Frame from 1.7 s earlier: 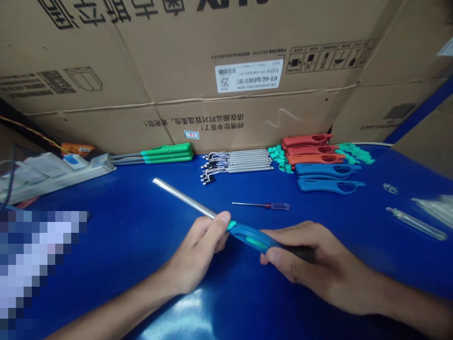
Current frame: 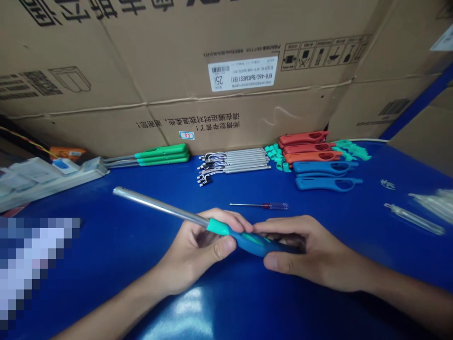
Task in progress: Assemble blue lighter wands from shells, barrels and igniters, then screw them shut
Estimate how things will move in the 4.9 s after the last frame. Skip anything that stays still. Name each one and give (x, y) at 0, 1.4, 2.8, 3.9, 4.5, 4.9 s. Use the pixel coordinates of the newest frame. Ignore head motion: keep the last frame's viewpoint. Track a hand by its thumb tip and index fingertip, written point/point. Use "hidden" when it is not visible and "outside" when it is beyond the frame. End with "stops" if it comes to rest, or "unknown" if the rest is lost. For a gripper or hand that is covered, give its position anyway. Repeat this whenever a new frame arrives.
blue lighter wand with metal barrel: (239, 239) (236, 229) (268, 283) (244, 238) (227, 204) (225, 217)
left hand: (239, 241)/(243, 231) (235, 235)/(235, 223) (274, 312)/(264, 285) (240, 243)/(236, 228) (235, 230)/(230, 247) (229, 231)/(227, 227)
right hand: (261, 262)/(243, 231) (258, 252)/(249, 240) (272, 294)/(285, 307) (272, 259)/(263, 250) (281, 218)/(265, 206) (279, 223)/(258, 212)

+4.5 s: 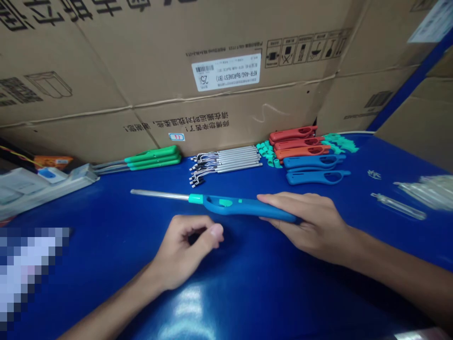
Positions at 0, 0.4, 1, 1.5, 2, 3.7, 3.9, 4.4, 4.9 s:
blue lighter wand with metal barrel: (217, 204) (215, 217) (213, 218) (212, 223) (212, 232) (222, 236) (220, 241) (209, 237) (208, 239)
left hand: (225, 229)/(222, 246) (220, 231)/(216, 227) (218, 230)/(218, 232) (217, 222)/(218, 222) (218, 222)/(222, 222) (227, 224)/(227, 223) (236, 241)/(229, 227) (227, 244)/(232, 222) (225, 245)/(232, 227)
right hand: (270, 214)/(253, 203) (268, 220)/(247, 210) (264, 217)/(252, 198) (258, 226)/(249, 205) (257, 261)/(248, 220) (320, 173)/(319, 169) (240, 196)/(243, 195) (268, 212)/(255, 216) (267, 223)/(253, 227)

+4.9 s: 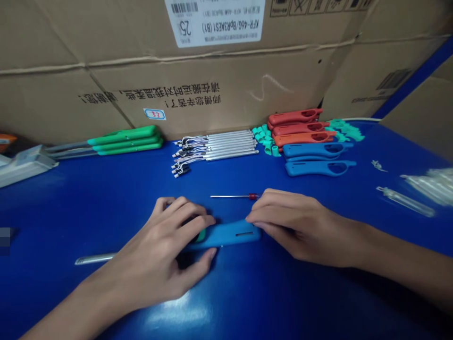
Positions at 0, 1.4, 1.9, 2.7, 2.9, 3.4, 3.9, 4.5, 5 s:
right hand: (263, 223)/(246, 228) (254, 231)/(252, 234) (255, 229)/(251, 236) (258, 221)/(255, 230) (260, 216)/(258, 225) (263, 220)/(259, 233) (259, 222)/(253, 231) (271, 229)/(255, 235) (273, 232)/(269, 242)

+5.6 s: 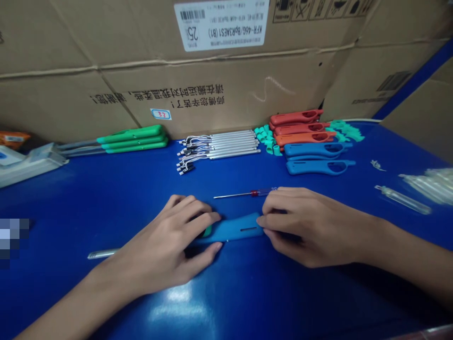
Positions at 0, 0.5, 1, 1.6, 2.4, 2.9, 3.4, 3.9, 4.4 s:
blue lighter wand with metal barrel: (196, 236) (194, 237) (197, 241) (200, 252) (204, 256) stops
left hand: (217, 242)/(225, 223) (215, 242)/(225, 223) (219, 246)/(227, 226) (226, 252)/(232, 233) (229, 260)/(236, 239) (227, 257)/(232, 237) stops
right hand: (270, 229)/(266, 236) (265, 232)/(269, 237) (263, 219)/(265, 228) (265, 223)/(270, 232) (271, 220)/(284, 235) (275, 227)/(276, 241) (266, 228)/(275, 238) (271, 229)/(276, 240) (268, 231)/(277, 241)

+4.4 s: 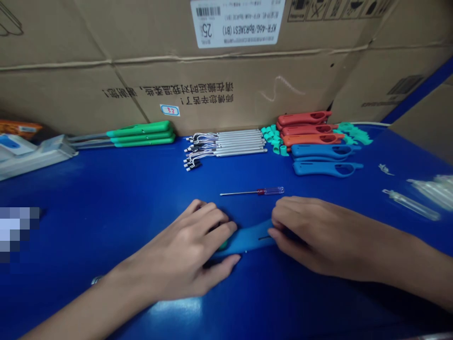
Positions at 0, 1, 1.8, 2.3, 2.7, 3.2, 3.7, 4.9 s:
blue lighter wand with metal barrel: (210, 249) (211, 248) (192, 240) (195, 239) (194, 239) (195, 239) (196, 239) (196, 233)
small screwdriver with purple and red handle: (258, 192) (258, 192) (283, 183) (283, 204) (279, 207) (283, 204) (273, 208) (266, 195)
left hand: (236, 254)/(239, 233) (236, 255)/(240, 235) (234, 245)/(257, 231) (231, 248)/(256, 235) (232, 248)/(255, 235) (233, 249)/(254, 238) (236, 246)/(255, 234) (240, 239)/(254, 228)
right hand: (275, 229)/(283, 239) (272, 226)/(282, 237) (286, 182)/(285, 176) (285, 203)/(284, 185) (276, 219)/(272, 207) (279, 217)/(274, 201) (268, 221)/(265, 221) (257, 215)/(256, 217)

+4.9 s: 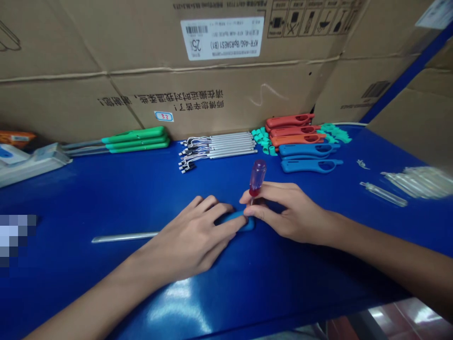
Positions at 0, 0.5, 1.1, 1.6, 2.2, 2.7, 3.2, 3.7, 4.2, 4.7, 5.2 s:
blue lighter wand with metal barrel: (193, 230) (194, 226) (184, 195) (184, 203) (186, 202) (193, 196) (190, 201) (183, 212) (182, 219) stops
small screwdriver with purple and red handle: (255, 191) (259, 188) (246, 155) (237, 158) (232, 162) (241, 158) (246, 155) (244, 161) (241, 161) (234, 166) (251, 164)
left hand: (233, 233)/(246, 222) (233, 228)/(246, 218) (225, 198)/(227, 187) (235, 198)/(231, 190) (233, 194)/(230, 187) (243, 195)/(236, 186) (241, 195)/(235, 187) (241, 203)/(238, 194) (242, 191)/(243, 160) (243, 180)/(240, 171) (248, 201)/(243, 178)
right hand: (247, 209)/(247, 211) (247, 207)/(252, 209) (233, 172)/(239, 176) (233, 179)/(241, 184) (233, 176)/(241, 184) (240, 177)/(248, 183) (238, 178)/(245, 182) (236, 183)/(250, 188) (238, 184)/(250, 189) (239, 193)/(242, 182) (248, 177)/(231, 147)

